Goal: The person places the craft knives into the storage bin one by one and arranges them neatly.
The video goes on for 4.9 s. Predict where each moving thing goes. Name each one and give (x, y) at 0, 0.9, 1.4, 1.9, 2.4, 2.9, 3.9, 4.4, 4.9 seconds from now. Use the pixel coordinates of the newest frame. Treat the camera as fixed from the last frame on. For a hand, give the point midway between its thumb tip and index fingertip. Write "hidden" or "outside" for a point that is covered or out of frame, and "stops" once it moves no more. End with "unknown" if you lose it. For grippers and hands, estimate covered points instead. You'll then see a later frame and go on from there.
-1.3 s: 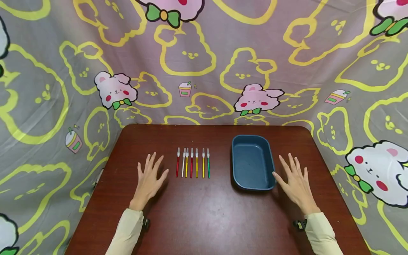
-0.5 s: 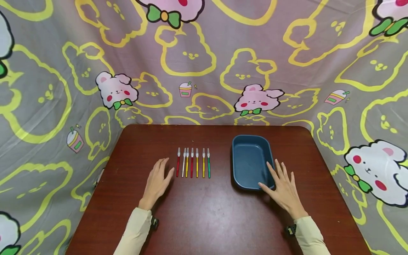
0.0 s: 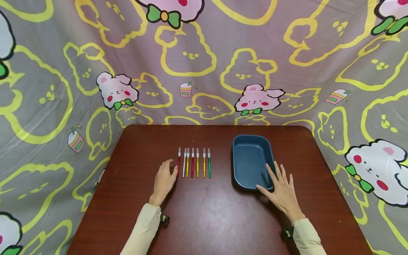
red craft knife: (178, 162) (179, 162) (179, 162) (179, 162) (180, 161) (189, 157) (228, 158) (248, 161) (258, 168)
left hand: (174, 164) (178, 162) (179, 163) (178, 164) (179, 163) (188, 159) (229, 162) (248, 163) (258, 169)

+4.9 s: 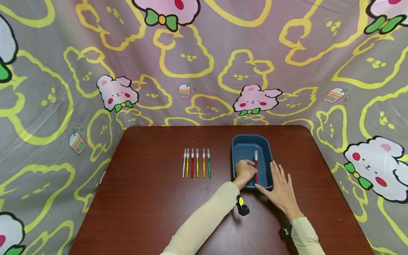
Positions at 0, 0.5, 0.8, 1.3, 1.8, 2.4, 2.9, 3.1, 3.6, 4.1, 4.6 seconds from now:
red craft knife: (256, 167) (261, 170) stops
left hand: (257, 169) (262, 172) (263, 172) (265, 172) (262, 165) (253, 161) (232, 162) (225, 162) (203, 164) (189, 162) (182, 163)

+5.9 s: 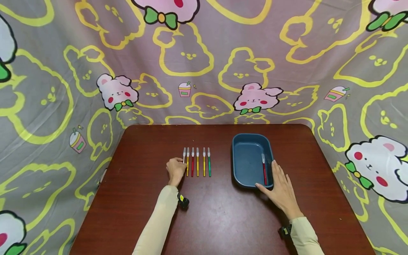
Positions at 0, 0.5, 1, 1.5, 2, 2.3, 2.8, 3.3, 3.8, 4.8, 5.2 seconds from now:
silver craft knife: (184, 161) (183, 161) (183, 158) (195, 156) (212, 155) (224, 155) (241, 159) (251, 164) (257, 166) (261, 169) (261, 168)
left hand: (184, 163) (184, 162) (184, 160) (195, 157) (212, 155) (223, 156) (240, 159) (252, 164) (257, 166) (261, 169) (260, 165)

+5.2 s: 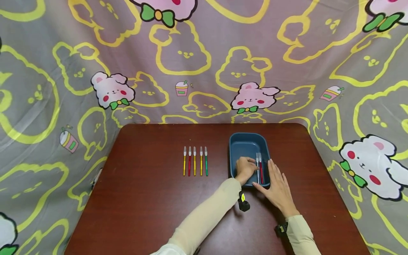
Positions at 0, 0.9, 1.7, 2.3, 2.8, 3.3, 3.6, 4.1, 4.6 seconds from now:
left hand: (258, 165) (241, 154) (205, 155) (186, 160) (184, 160) (182, 160) (182, 160) (182, 160) (186, 157)

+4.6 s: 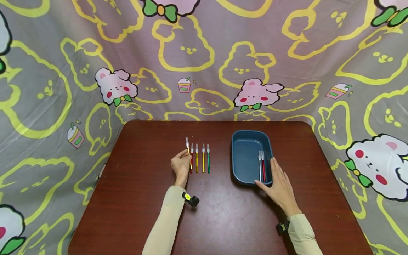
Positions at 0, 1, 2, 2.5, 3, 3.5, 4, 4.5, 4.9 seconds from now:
yellow craft knife: (189, 154) (218, 148) (249, 154) (254, 162) (255, 166) stops
left hand: (189, 154) (219, 148) (250, 155) (255, 161) (255, 163) (259, 164) (259, 164) (258, 156) (246, 150)

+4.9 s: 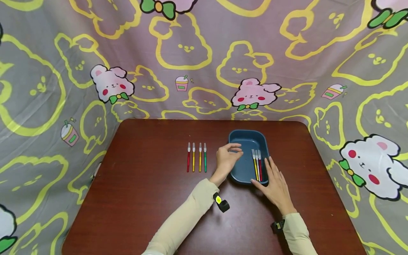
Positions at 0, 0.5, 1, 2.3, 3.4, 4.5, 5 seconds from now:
red craft knife: (189, 157) (189, 157) (189, 157) (189, 157) (189, 156) (191, 152) (199, 149)
left hand: (243, 149) (222, 151) (207, 155) (187, 156) (187, 156) (191, 152) (199, 150)

